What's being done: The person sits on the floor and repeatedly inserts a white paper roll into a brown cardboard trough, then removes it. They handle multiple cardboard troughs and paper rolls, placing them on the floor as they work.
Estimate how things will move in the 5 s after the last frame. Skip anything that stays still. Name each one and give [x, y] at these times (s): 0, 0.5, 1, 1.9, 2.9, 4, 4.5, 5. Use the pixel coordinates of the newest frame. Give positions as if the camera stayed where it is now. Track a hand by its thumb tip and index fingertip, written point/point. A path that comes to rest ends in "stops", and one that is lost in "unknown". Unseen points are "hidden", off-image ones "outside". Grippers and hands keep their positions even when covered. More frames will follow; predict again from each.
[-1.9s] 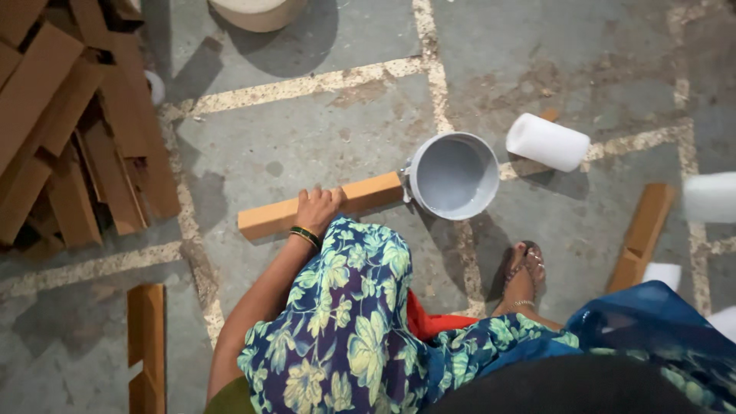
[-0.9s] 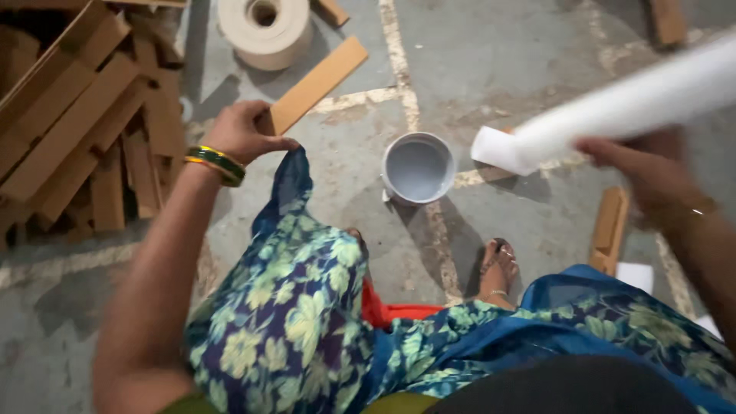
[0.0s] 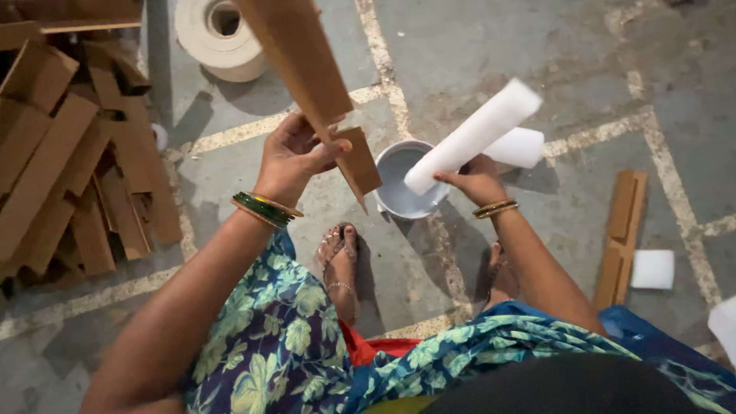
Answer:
brown notched cardboard trough: [322, 98] [329, 99] [348, 112] [345, 125] [300, 149] [273, 150] [263, 155] [273, 165]
long white foam roll: [474, 136] [531, 181] [484, 231] [470, 241] [472, 247] [434, 252] [431, 235] [440, 228]
left hand: [343, 146]/[332, 114] [350, 132]/[343, 112] [385, 156]/[379, 134] [377, 157]/[378, 144] [336, 169]/[329, 147] [303, 165]/[294, 143] [291, 168]/[289, 147] [314, 182]/[309, 157]
right hand: [438, 177]/[446, 162] [468, 179]/[481, 159] [433, 195]/[449, 180] [425, 204]/[445, 191] [417, 216]/[429, 202] [415, 210]/[426, 202] [418, 202]/[426, 197] [410, 213]/[418, 207]

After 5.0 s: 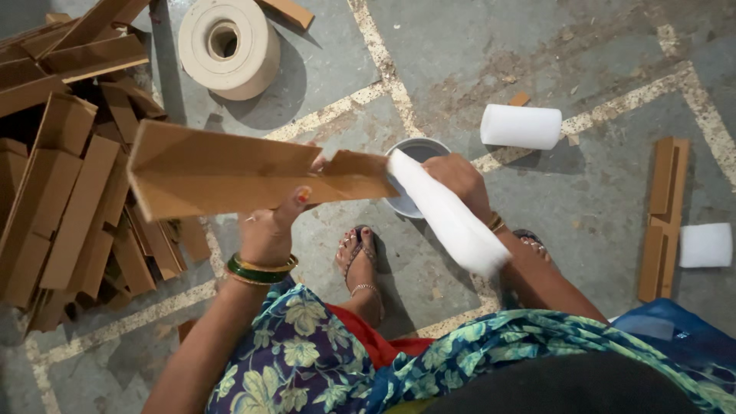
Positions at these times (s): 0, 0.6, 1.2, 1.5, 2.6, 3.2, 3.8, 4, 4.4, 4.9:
brown notched cardboard trough: [262, 175] [279, 195] [313, 197] [328, 199] [254, 209] [246, 190] [235, 174] [241, 151] [255, 148] [315, 155]
long white foam roll: [447, 213] [471, 132] [507, 157] [512, 172] [496, 159] [465, 172] [435, 197] [439, 191] [516, 136] [485, 130]
left hand: [303, 185]/[298, 161] [326, 210]/[318, 156] [371, 220]/[367, 168] [384, 224]/[386, 175] [287, 230]/[289, 169] [222, 196]/[242, 152] [253, 187]/[249, 140] [243, 159]/[258, 147] [217, 148]/[242, 141] [261, 81]/[279, 92]
right hand: [415, 200]/[421, 193] [431, 184]/[437, 162] [434, 202]/[439, 163] [452, 201]/[445, 174] [443, 204]/[444, 171] [436, 217]/[434, 183] [453, 202]/[449, 185] [460, 201]/[453, 186] [471, 179]/[477, 150] [450, 178]/[454, 159]

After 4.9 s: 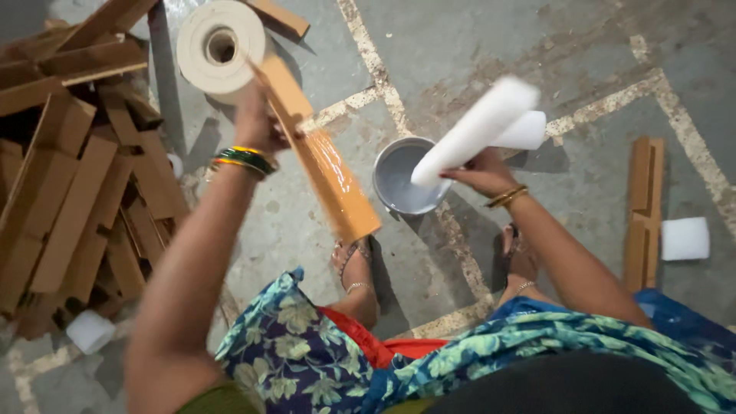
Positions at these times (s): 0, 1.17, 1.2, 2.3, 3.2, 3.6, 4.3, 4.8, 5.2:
brown notched cardboard trough: [313, 152] [368, 235] [368, 234] [369, 252] [400, 247] [390, 253] [369, 242] [335, 231] [357, 228]
long white foam roll: [475, 131] [506, 136] [507, 136] [463, 100] [462, 92] [470, 101] [493, 78] [430, 146] [523, 131]
left hand: [263, 76]/[279, 90] [374, 162]/[381, 180] [375, 162]/[381, 180] [405, 164]/[413, 181] [419, 178]/[422, 166] [417, 195]/[426, 167] [390, 208]/[402, 184] [343, 180]/[353, 178] [365, 175]/[372, 181]
right hand: [442, 176]/[445, 159] [483, 145]/[482, 147] [484, 144]/[482, 146] [433, 168]/[436, 147] [440, 168]/[438, 142] [442, 172]/[450, 149] [460, 136]/[471, 120] [430, 186]/[435, 164] [480, 149]/[490, 139]

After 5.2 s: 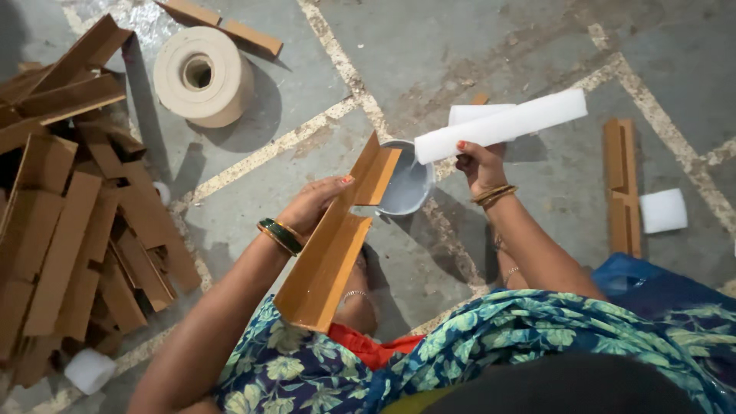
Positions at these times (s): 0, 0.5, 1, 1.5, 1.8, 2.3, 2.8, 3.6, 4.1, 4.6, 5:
brown notched cardboard trough: [342, 233] [360, 234] [347, 230] [349, 226] [349, 223] [350, 223] [351, 225] [353, 224] [338, 229] [338, 220] [274, 193]
long white foam roll: [500, 125] [478, 153] [464, 173] [462, 193] [462, 201] [458, 193] [468, 170] [502, 138] [503, 127] [485, 125] [482, 122]
left hand: [345, 180]/[354, 186] [369, 181]/[377, 189] [355, 163]/[371, 181] [349, 153]/[372, 172] [348, 150]/[371, 170] [345, 146]/[389, 167] [361, 172]/[376, 177] [338, 194]/[356, 190] [338, 195]/[353, 187] [347, 191]/[353, 167] [294, 156]/[276, 128]
right hand: [460, 145]/[469, 135] [431, 168]/[436, 155] [414, 188]/[416, 171] [407, 207]/[405, 197] [401, 212]/[401, 201] [400, 197]/[400, 182] [414, 173]/[419, 160] [447, 144]/[462, 136] [441, 147]/[449, 134] [426, 156]/[436, 147] [435, 151]/[446, 143]

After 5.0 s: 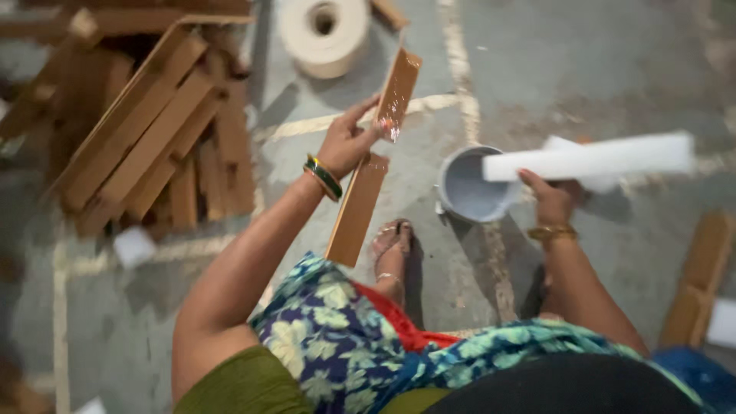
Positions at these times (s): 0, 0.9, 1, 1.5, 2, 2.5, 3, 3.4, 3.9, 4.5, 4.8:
brown notched cardboard trough: [376, 155] [222, 274] [203, 290] [172, 355] [156, 354] stops
long white foam roll: [587, 160] [525, 166] [523, 163] [521, 159] [539, 157] [552, 162] [545, 158] [545, 163] [535, 164] [542, 159] [543, 164]
brown notched cardboard trough: hidden hidden hidden hidden hidden hidden [209, 235] [209, 235] [201, 224] [206, 236] [245, 251]
brown cardboard trough: hidden [227, 184] [227, 184] [227, 184] [227, 184] [248, 201] [270, 254] stops
left hand: [391, 127]/[382, 94] [232, 263]/[233, 266] [208, 282]/[212, 285] [163, 344]/[170, 353] [268, 208]/[227, 209] [288, 225]/[283, 230] [320, 292]/[320, 287] [226, 226]/[245, 231] [199, 240]/[226, 232] [211, 227]/[231, 229] [249, 244]/[254, 238]

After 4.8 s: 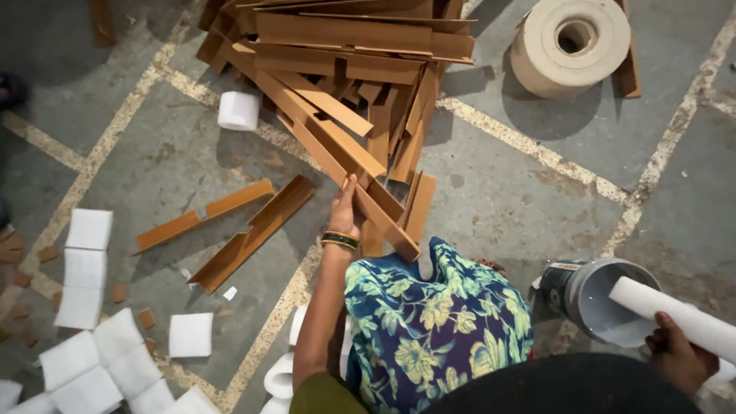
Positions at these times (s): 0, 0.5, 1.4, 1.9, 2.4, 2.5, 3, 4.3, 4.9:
long white foam roll: [679, 319] [709, 332] [728, 365] [714, 336] [647, 273] [677, 285] [693, 310] outside outside
brown notched cardboard trough: [354, 187] [472, 166] [457, 146] [634, 156] outside outside [691, 307] outside [734, 320]
left hand: [350, 176]/[352, 171] [464, 165]/[464, 153] [445, 172]/[455, 148] [545, 202]/[560, 176] [649, 308]/[683, 269] [661, 325]/[688, 283] [599, 288]/[646, 255] [627, 314]/[663, 266] [630, 307]/[658, 278]
right hand: [657, 314]/[669, 317] [655, 313]/[659, 320] [655, 330]/[682, 330] [641, 316]/[666, 312] [600, 290]/[617, 276] [619, 296]/[632, 285] [626, 306]/[637, 291] [672, 310]/[664, 292] [691, 320]/[696, 300]

